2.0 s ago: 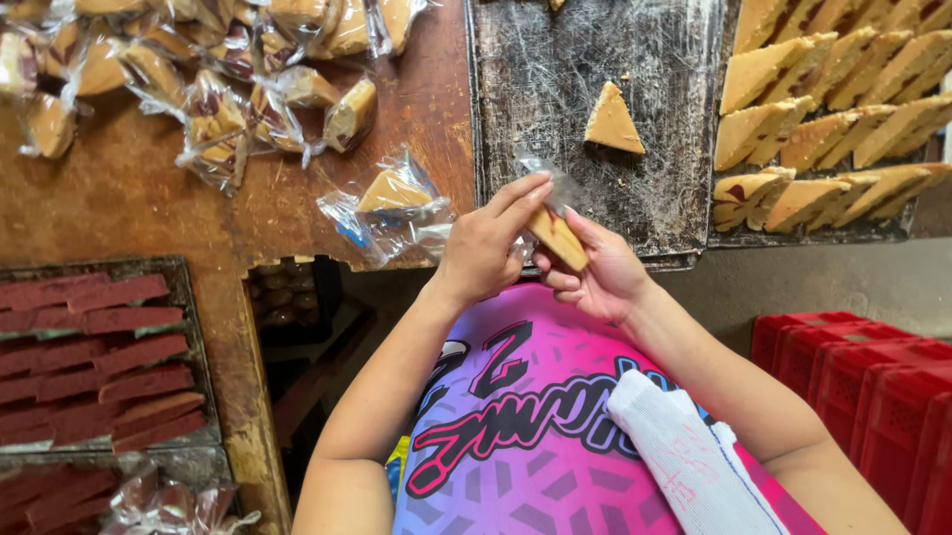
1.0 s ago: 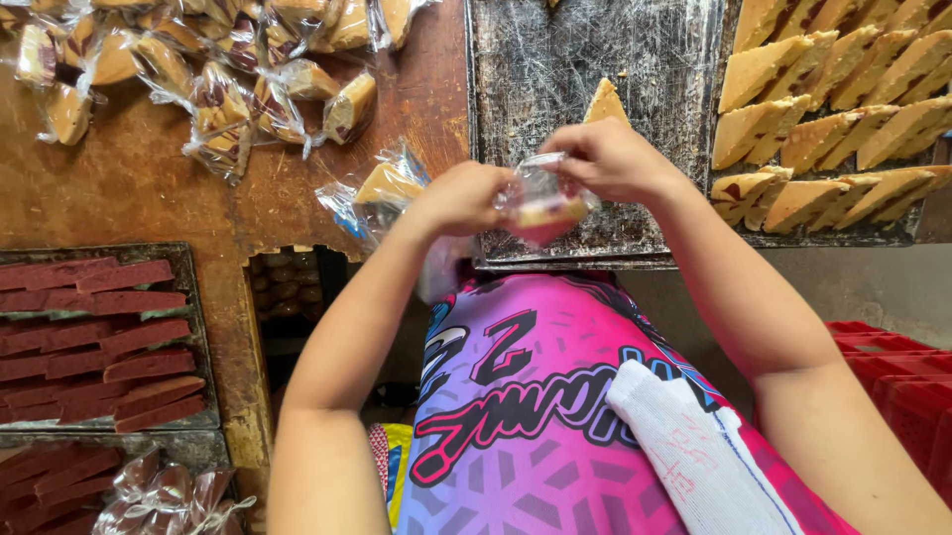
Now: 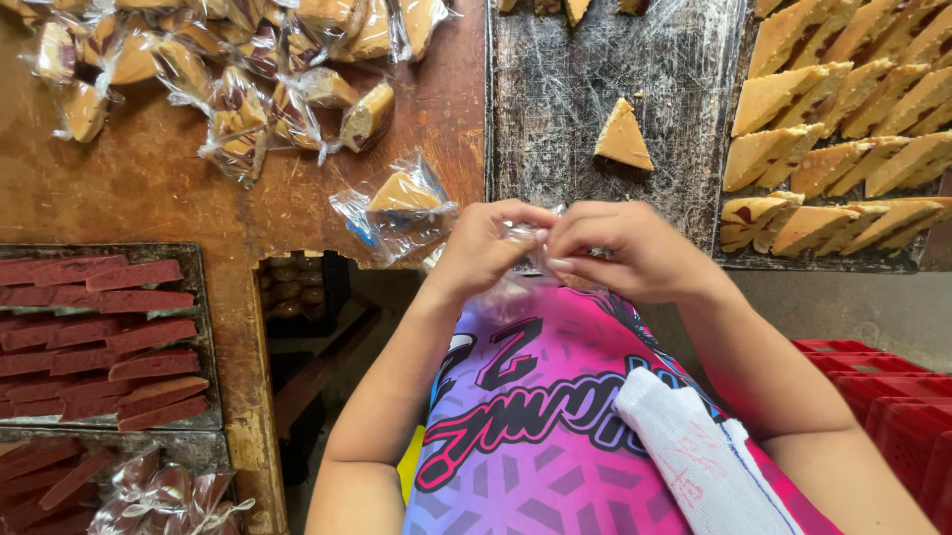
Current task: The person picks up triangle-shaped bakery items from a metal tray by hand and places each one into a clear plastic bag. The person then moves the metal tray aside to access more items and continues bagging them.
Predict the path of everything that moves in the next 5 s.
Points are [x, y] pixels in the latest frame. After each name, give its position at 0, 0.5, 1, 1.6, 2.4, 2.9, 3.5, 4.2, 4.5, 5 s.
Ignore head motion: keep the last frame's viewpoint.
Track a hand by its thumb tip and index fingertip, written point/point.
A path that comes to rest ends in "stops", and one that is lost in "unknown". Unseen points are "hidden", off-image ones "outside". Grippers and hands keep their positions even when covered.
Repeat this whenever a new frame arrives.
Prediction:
triangular marble cake slice: [549, 273] [551, 287] [552, 299] hidden hidden hidden hidden hidden hidden hidden
triangular marble cake slice: [623, 138] [623, 138] [623, 138] [623, 138] [623, 138] [623, 138] [617, 141] [566, 218] [540, 259] [595, 241]
clear plastic bag: [535, 253] [534, 234] [549, 293] hidden hidden hidden hidden hidden hidden hidden
clear plastic bag: hidden hidden hidden [515, 257] [582, 213] [547, 213] [514, 220] [552, 224] [540, 251] [595, 234]
stack of clear plastic bags: [503, 294] [435, 264] [420, 288] [512, 274] [529, 270] [540, 269] [536, 268] [540, 281] [533, 282] [516, 295]
left hand: [544, 238]/[554, 220] [532, 234]/[535, 218] [521, 268]/[521, 260] [503, 206]/[486, 212] [516, 224]/[528, 213] [520, 206]/[502, 212] [477, 224]/[495, 197] [543, 225]/[565, 186] [520, 256]/[503, 235] [537, 241]/[534, 247]
right hand: [560, 266]/[559, 260] [550, 215]/[539, 215] [525, 244]/[522, 254] [520, 245]/[525, 242] [638, 191]/[620, 194] [593, 208]/[592, 214] [615, 167]/[636, 132] [555, 238]/[563, 237] [564, 238]/[589, 241] [566, 240]/[558, 250]

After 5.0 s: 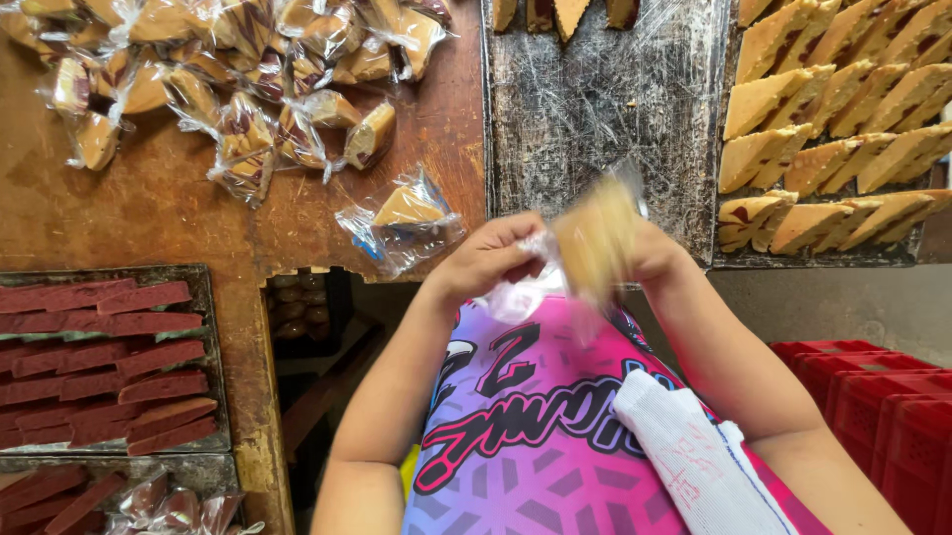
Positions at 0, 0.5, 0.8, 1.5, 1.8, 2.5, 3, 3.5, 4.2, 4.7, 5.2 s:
triangular marble cake slice: [598, 238] [544, 265] [552, 283] [540, 282] [489, 122] hidden hidden hidden hidden hidden hidden
triangular marble cake slice: [622, 13] [622, 13] [622, 13] [622, 13] [622, 13] [622, 13] [622, 13] [622, 13] [622, 13] outside [541, 183]
clear plastic bag: [598, 232] [549, 261] [547, 274] [540, 273] [484, 130] hidden hidden hidden hidden hidden hidden
clear plastic bag: hidden hidden hidden hidden hidden [524, 231] [592, 213] [598, 234] [551, 203] [486, 228] [556, 191]
stack of clear plastic bags: [521, 294] [534, 286] [509, 289] [553, 293] [517, 263] [532, 267] [532, 267] [559, 276] [561, 267] [529, 261] [533, 262]
left hand: [540, 241]/[538, 246] [534, 247]/[536, 252] [534, 247]/[538, 187] [542, 257]/[527, 255] [436, 199]/[463, 198] [422, 175]/[439, 208] [484, 198]/[463, 203] [574, 225]/[561, 228] [523, 249]/[541, 236] [450, 251]/[455, 211] [522, 217]/[538, 169]
right hand: [569, 239]/[561, 249] [573, 264]/[566, 260] [533, 233]/[536, 228] [541, 237]/[534, 244] [497, 174]/[501, 159] [564, 218]/[560, 201] [628, 205]/[623, 200] [613, 209]/[624, 163] [569, 186]/[560, 165] outside [575, 222]/[573, 187]

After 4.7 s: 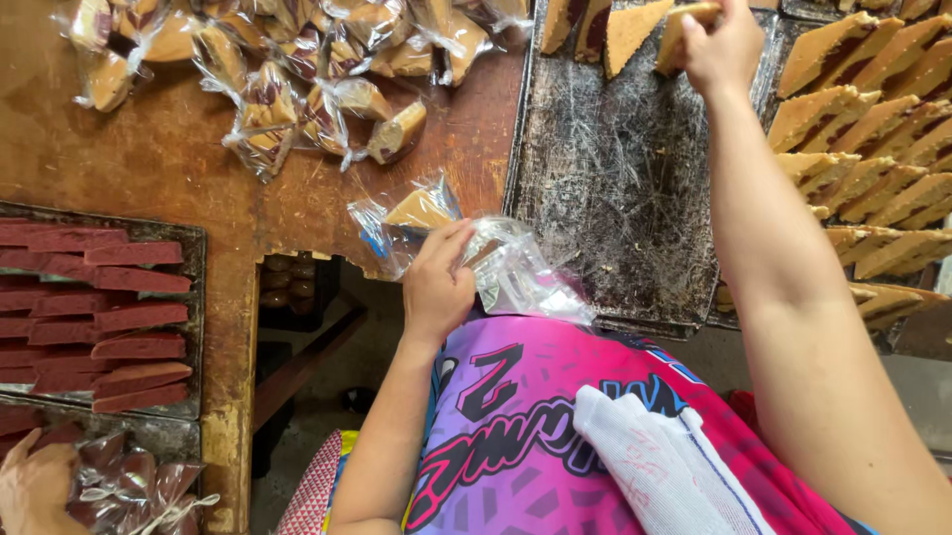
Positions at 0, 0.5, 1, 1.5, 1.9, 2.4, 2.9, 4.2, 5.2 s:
triangular marble cake slice: [683, 36] [588, 246] [559, 241] [538, 238] [602, 352] [551, 363] hidden hidden hidden
clear plastic bag: [498, 247] [575, 224] [539, 253] [535, 218] [588, 315] [538, 322] [521, 272] hidden hidden
clear plastic bag: hidden hidden hidden hidden hidden hidden hidden [556, 260] [584, 254]
stack of clear plastic bags: [535, 288] [539, 290] [539, 305] [548, 316] [521, 316] [528, 315] [534, 314] [546, 307] [550, 308]
left hand: [457, 264]/[470, 225] [537, 243]/[561, 197] [522, 256]/[516, 228] [533, 264]/[519, 263] [528, 290]/[530, 307] [531, 295]/[550, 251] [530, 284]/[527, 275] [526, 263]/[520, 241] [534, 273]/[531, 279]
right hand: [688, 15]/[700, 11] [592, 261]/[597, 228] [553, 288]/[574, 275] [565, 264]/[559, 259] [586, 284]/[573, 289] [532, 300]/[529, 294] [531, 272]/[529, 267] [594, 238]/[589, 248] [601, 244]/[617, 219]

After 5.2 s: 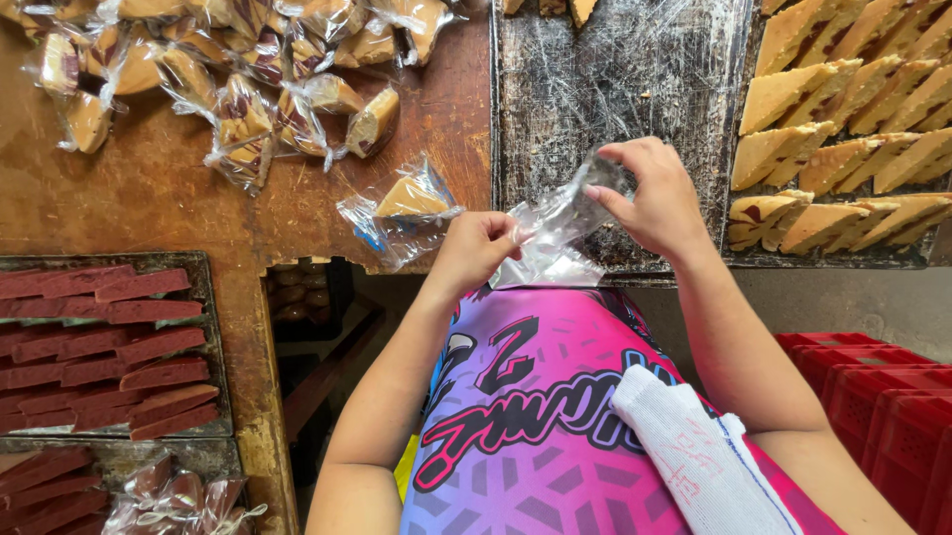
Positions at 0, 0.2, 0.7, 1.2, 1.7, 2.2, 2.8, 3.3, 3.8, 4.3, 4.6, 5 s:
triangular marble cake slice: [582, 9] [582, 9] [582, 9] outside [560, 154] [533, 248] [527, 317] [533, 308] [562, 308] [578, 309] [653, 127] hidden
clear plastic bag: [573, 205] [542, 213] [524, 197] [472, 222] [567, 172] [547, 227] [547, 283] [548, 260] [541, 224] [580, 298] [664, 113] hidden
stack of clear plastic bags: [547, 266] [548, 265] [549, 252] [530, 248] [542, 257] [539, 276] [522, 288] [540, 285] [553, 275] [487, 253] [536, 255] [538, 254]
left hand: [526, 233]/[525, 241] [536, 231]/[517, 239] [499, 235]/[513, 220] [431, 242]/[435, 203] [536, 195]/[544, 148] [519, 236]/[506, 213] [535, 250]/[535, 260] [533, 248]/[534, 248] [539, 228]/[542, 214] [576, 258]/[561, 260] [505, 217]/[487, 198] [505, 237]/[479, 209]
right hand: [588, 191]/[600, 163] [541, 231]/[536, 218] [554, 180]/[536, 157] outside [582, 210]/[598, 185] [565, 224]/[572, 220] [576, 238]/[560, 233] [572, 273]/[567, 267] [546, 210]/[540, 214] [583, 250]/[570, 256] [693, 87]/[682, 95] [554, 222]/[565, 222]

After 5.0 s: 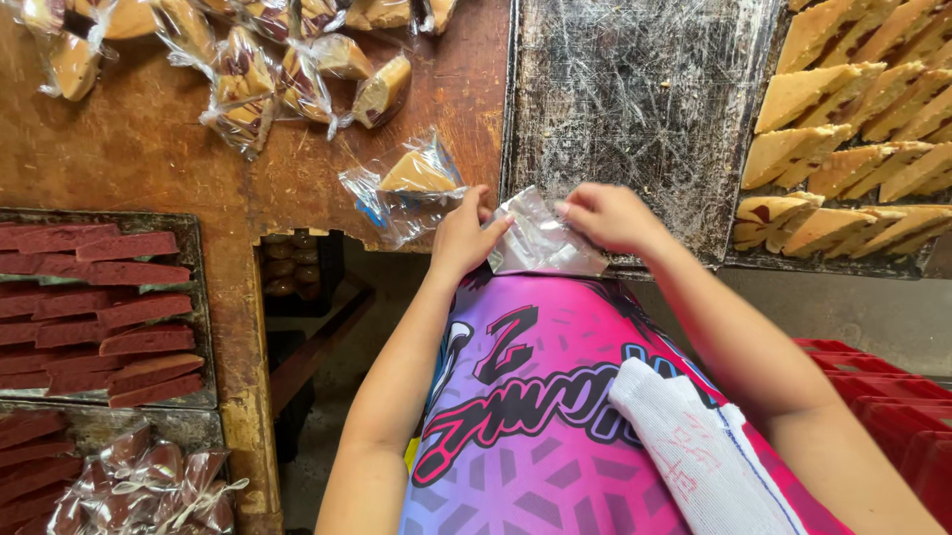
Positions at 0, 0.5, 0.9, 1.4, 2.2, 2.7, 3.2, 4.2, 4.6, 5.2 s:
triangular marble cake slice: outside outside outside outside outside outside outside outside outside [592, 150]
triangular marble cake slice: outside outside outside outside outside outside outside outside outside [614, 47]
clear plastic bag: hidden hidden hidden [556, 111] outside [586, 142] [601, 196] [498, 188] [444, 206] [548, 201]
stack of clear plastic bags: [541, 238] [534, 230] [549, 222] [511, 227] [478, 257] [414, 193] [410, 218] [405, 256] [438, 297] [508, 258]
left hand: [509, 219]/[483, 188] [527, 215]/[526, 213] [531, 177]/[513, 208] [427, 142]/[422, 145] [457, 203]/[430, 219] [548, 173]/[518, 100] [576, 227]/[578, 195] [476, 216]/[485, 181] [420, 243]/[420, 204] [533, 188]/[545, 149]
right hand: [561, 206]/[571, 207] [544, 232]/[549, 224] [566, 172]/[567, 188] [577, 206]/[570, 171] outside [616, 168]/[624, 163] [638, 212]/[650, 203] [539, 166]/[532, 119] outside [613, 180]/[626, 162]

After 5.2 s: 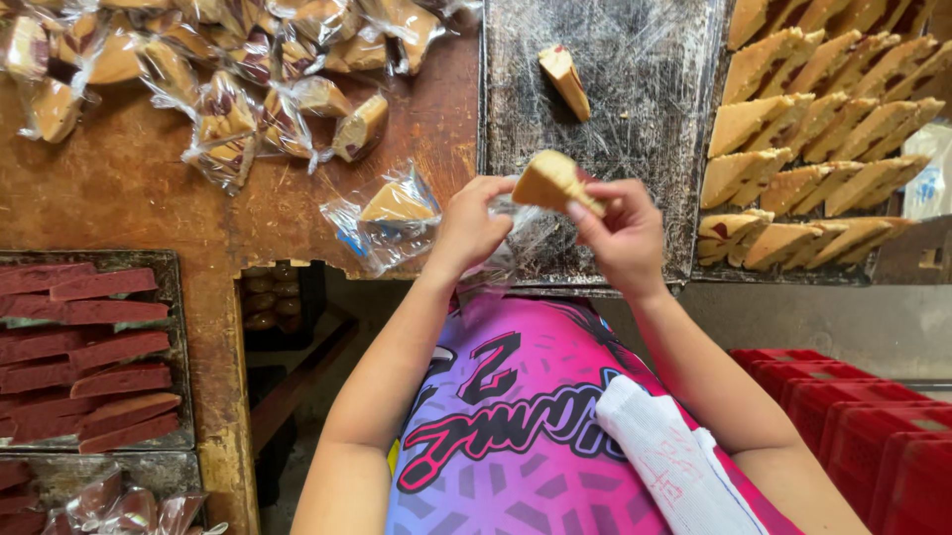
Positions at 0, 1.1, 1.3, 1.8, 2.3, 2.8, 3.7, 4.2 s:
triangular marble cake slice: [553, 183] [548, 302] [502, 187] [556, 314] [526, 272] hidden hidden hidden
clear plastic bag: [518, 230] [538, 271] [510, 187] [552, 300] [518, 268] [513, 275] hidden hidden
clear plastic bag: hidden hidden hidden hidden hidden hidden [494, 276] [557, 259]
stack of clear plastic bags: [482, 285] [474, 323] [389, 233] [497, 313] [475, 306] [477, 300] [482, 289] [486, 279]
left hand: [503, 219]/[512, 182] [501, 285]/[512, 254] [503, 234]/[495, 229] [511, 265]/[525, 274] [511, 257]/[514, 197] [529, 284]/[520, 268] [473, 218]/[447, 253] [467, 202]/[456, 204]
right hand: [574, 211]/[586, 194] [543, 240]/[544, 226] [547, 210]/[547, 212] [572, 256]/[559, 261] [507, 240]/[513, 239] [514, 263]/[521, 261] [508, 301]/[503, 249] [588, 237]/[585, 243]

